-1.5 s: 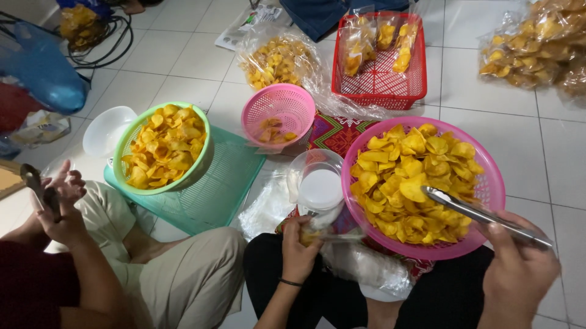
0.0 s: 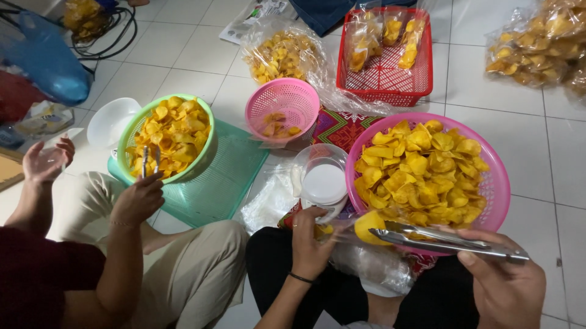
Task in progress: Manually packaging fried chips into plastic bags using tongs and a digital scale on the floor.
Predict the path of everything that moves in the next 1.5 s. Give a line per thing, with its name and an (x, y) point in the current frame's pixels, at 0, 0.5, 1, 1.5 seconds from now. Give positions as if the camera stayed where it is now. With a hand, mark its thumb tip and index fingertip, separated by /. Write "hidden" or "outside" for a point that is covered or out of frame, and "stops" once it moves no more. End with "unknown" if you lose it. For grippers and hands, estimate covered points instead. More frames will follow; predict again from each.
metal tongs: (447, 242) (453, 242) (496, 240) (486, 235)
small clear plastic bag with chips: (330, 232) (342, 238) (334, 226) (313, 204)
large yellow chip: (370, 228) (367, 229) (286, 202) hidden
left hand: (342, 231)/(325, 213) (350, 243)/(341, 223) (340, 229)/(337, 201) (330, 225)/(326, 200)
right hand: (461, 259)/(461, 237) (466, 265)/(470, 241) (532, 264)/(542, 236) (527, 262)/(533, 232)

